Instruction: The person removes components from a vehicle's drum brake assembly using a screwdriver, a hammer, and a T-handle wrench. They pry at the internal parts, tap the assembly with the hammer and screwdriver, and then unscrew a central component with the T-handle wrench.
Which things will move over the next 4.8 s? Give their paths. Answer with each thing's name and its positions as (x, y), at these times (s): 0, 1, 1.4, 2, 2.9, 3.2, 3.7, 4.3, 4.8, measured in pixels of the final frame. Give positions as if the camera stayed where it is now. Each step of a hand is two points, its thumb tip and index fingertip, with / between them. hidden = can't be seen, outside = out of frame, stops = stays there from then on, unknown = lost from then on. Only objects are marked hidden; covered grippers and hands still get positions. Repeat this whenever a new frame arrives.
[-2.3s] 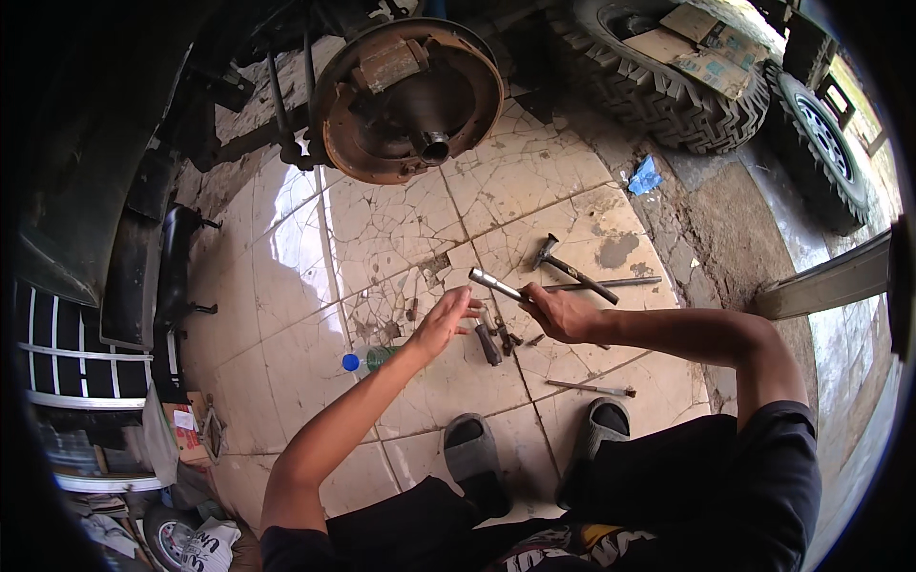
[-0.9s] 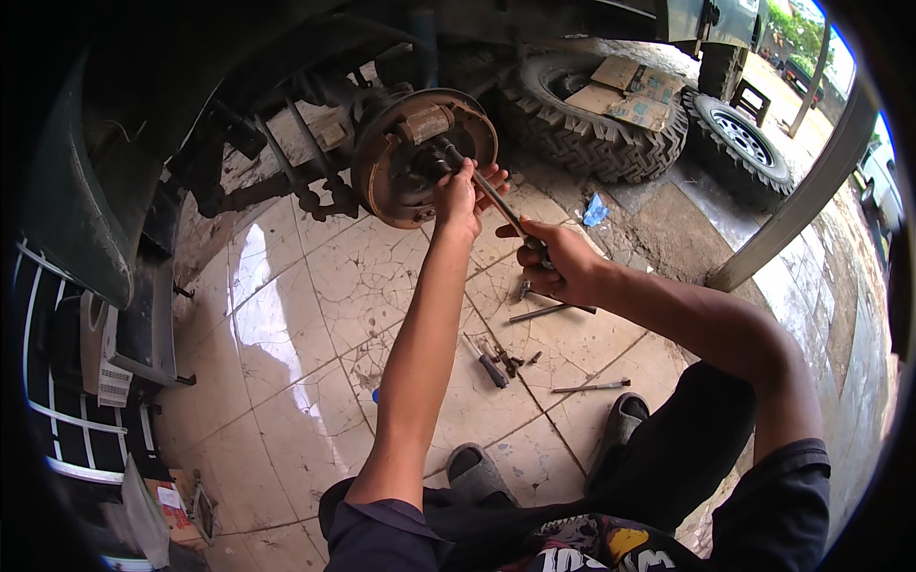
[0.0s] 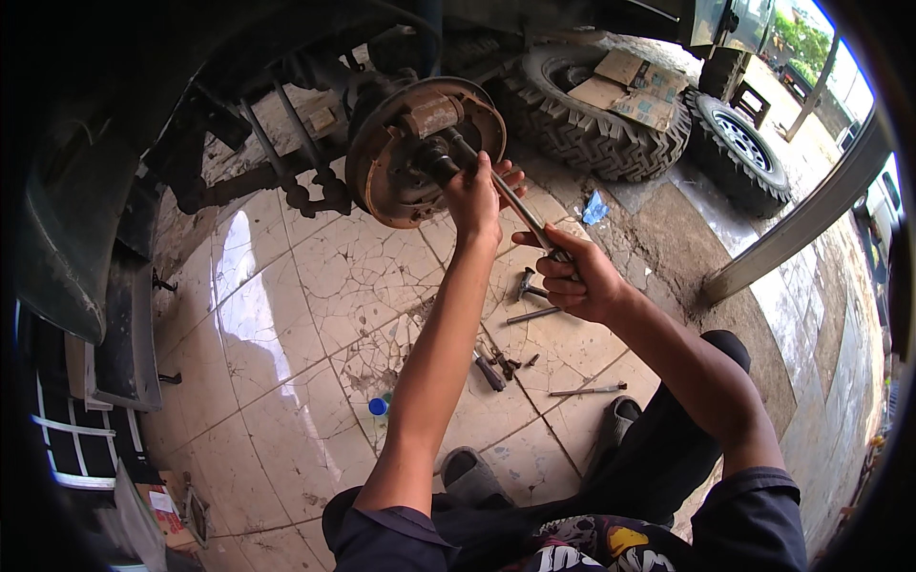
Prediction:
long steel socket wrench shaft: (507, 193) (511, 202) (508, 198) (506, 204) (493, 213) stops
dark-handled hammer: (547, 293) (547, 293) (545, 293) (581, 275) (597, 310) (603, 317) (604, 308) (627, 323) (630, 316)
left hand: (483, 155)/(491, 160) (467, 153)/(494, 168) (470, 150)/(498, 167) (463, 156)/(489, 174) (461, 159)/(487, 179) (461, 157)/(487, 178) (461, 160)/(488, 180) (467, 155)/(488, 177) unknown
right hand: (551, 228)/(519, 241) (580, 204)/(575, 233) (554, 298)/(560, 286) (576, 282)/(588, 265) (583, 302)/(610, 297) (589, 304)/(609, 297) (588, 298)/(609, 292) (591, 301)/(614, 295) (595, 296)/(615, 290)

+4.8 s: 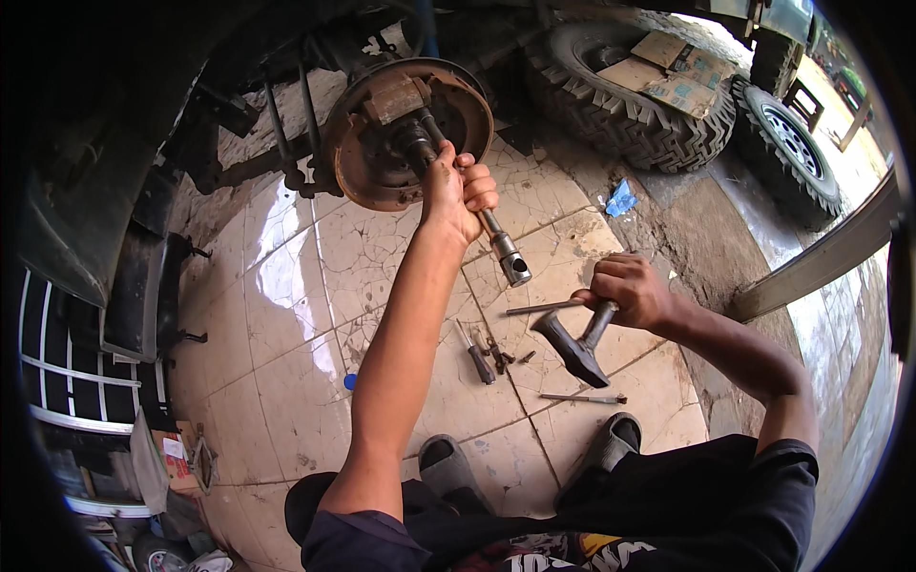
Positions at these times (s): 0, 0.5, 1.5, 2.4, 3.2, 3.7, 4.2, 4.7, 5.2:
dark-handled hammer: (594, 330) (595, 323) (574, 337) stops
long steel rod (T-handle crossbar): (568, 303) (568, 303) (568, 303) (589, 286) (583, 320) (593, 328) (586, 330) (597, 280) (616, 274)
right hand: (575, 298)/(602, 293) (576, 294)/(600, 294) (577, 341)/(580, 317) (594, 290)/(604, 286) (557, 310)/(579, 318) (566, 321)/(585, 325) (567, 324)/(585, 329) (598, 276)/(611, 287) (602, 265)/(618, 288)

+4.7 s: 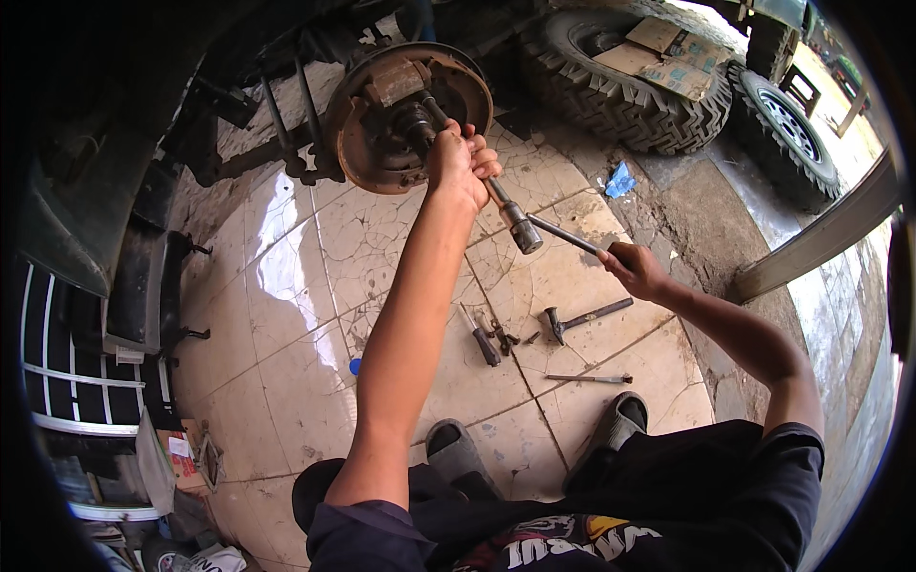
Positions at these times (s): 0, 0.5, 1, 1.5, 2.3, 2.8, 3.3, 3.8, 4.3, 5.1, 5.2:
long steel socket wrench shaft: (479, 172) (471, 173) (469, 178) (478, 179) (472, 179) (487, 191) (489, 170) (486, 170) (477, 170) (481, 157) (480, 161)
long steel rod (T-handle crossbar): (601, 253) (609, 247) (594, 229) (554, 242) (599, 199) (555, 279) (539, 252) (510, 278) (517, 262) (520, 272) (507, 279)
left hand: (446, 120)/(467, 129) (442, 119)/(461, 129) (448, 120)/(465, 133) (451, 123)/(470, 137) (446, 127)/(470, 144) (479, 136)/(486, 145) (480, 134)/(480, 137) (478, 131)/(481, 137) (465, 123)/(479, 135) (461, 125)/(472, 132) (459, 126)/(469, 134)
right hand: (600, 256)/(613, 268) (604, 245)/(620, 268) (591, 237)/(617, 237) (553, 257)/(580, 238) (556, 262)/(581, 244) (559, 285)/(587, 278) (542, 214)/(518, 203) (523, 208)/(500, 211) (490, 212)/(483, 199) (512, 194)/(509, 213) (514, 195)/(507, 213)

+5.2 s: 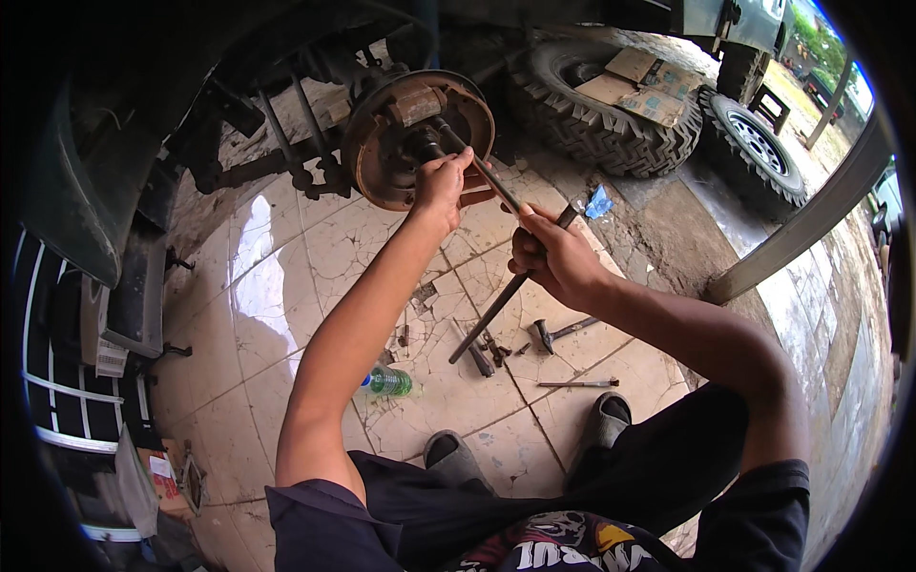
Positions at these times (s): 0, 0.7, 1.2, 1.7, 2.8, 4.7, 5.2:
long steel rod (T-handle crossbar): (517, 283) (493, 296) (609, 195) (522, 282) (601, 213) (599, 202) (523, 285)
left hand: (469, 147)/(477, 155) (471, 154)/(475, 163) (468, 140)/(478, 152) (486, 143)/(490, 151) (472, 146)/(481, 158) (475, 142)/(484, 154) (488, 153)/(490, 162)
right hand: (525, 209)/(518, 224) (528, 220)/(521, 240) (537, 233)/(527, 198) (536, 204)/(535, 218) (528, 240)/(518, 202) (542, 230)/(523, 185) (547, 204)/(551, 219)

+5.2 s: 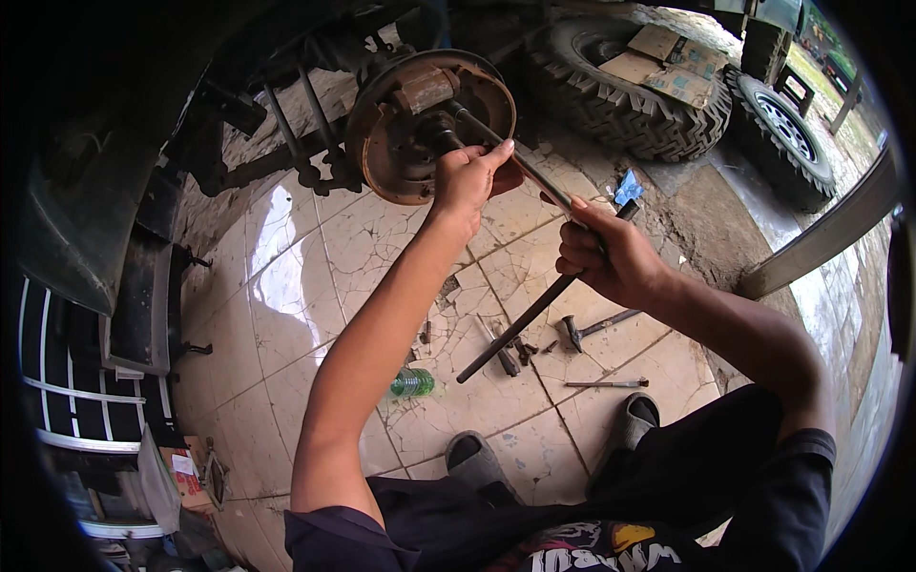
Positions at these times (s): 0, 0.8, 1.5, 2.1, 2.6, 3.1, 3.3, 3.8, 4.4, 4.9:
long steel socket wrench shaft: (527, 167) (524, 181) (518, 171) (507, 168) (521, 180) (519, 174) (518, 172) (524, 169) (509, 175) (513, 177)
long steel rod (T-handle crossbar): (551, 292) (582, 261) (546, 291) (610, 238) (575, 288) (539, 295) (520, 308) (528, 305) (537, 295) (527, 307)
left hand: (509, 141)/(512, 151) (506, 148)/(512, 158) (498, 137)/(497, 146) (490, 136)/(499, 148) (505, 152)/(509, 159) (507, 138)/(511, 153) (506, 137)/(512, 150) (509, 142)/(519, 151) (498, 146)/(508, 157) (503, 146)/(511, 157)
right hand: (578, 199)/(582, 216) (568, 248)/(561, 216) (558, 215)/(540, 218) (556, 247)/(545, 197) (551, 237)/(539, 225) (560, 224)/(535, 210) (567, 216)/(550, 216) (572, 210)/(541, 202) (535, 237)/(521, 208) (563, 218)/(531, 211)

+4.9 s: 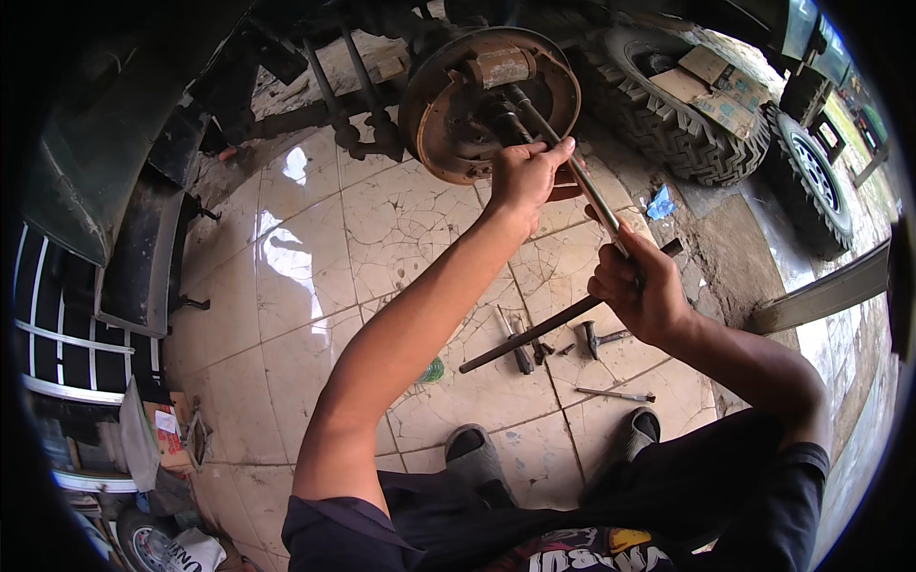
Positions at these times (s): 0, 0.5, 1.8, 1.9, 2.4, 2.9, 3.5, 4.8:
long steel rod (T-handle crossbar): (574, 310) (578, 306) (620, 284) (606, 293) (613, 261) (636, 299) (588, 295) (605, 294)
right hand: (626, 226)/(593, 213) (633, 216)/(616, 218) (611, 220)/(594, 219) (618, 217)/(599, 213) (609, 242)/(601, 211) (623, 225)/(613, 235) (615, 209)/(597, 210) (625, 221)/(602, 210)

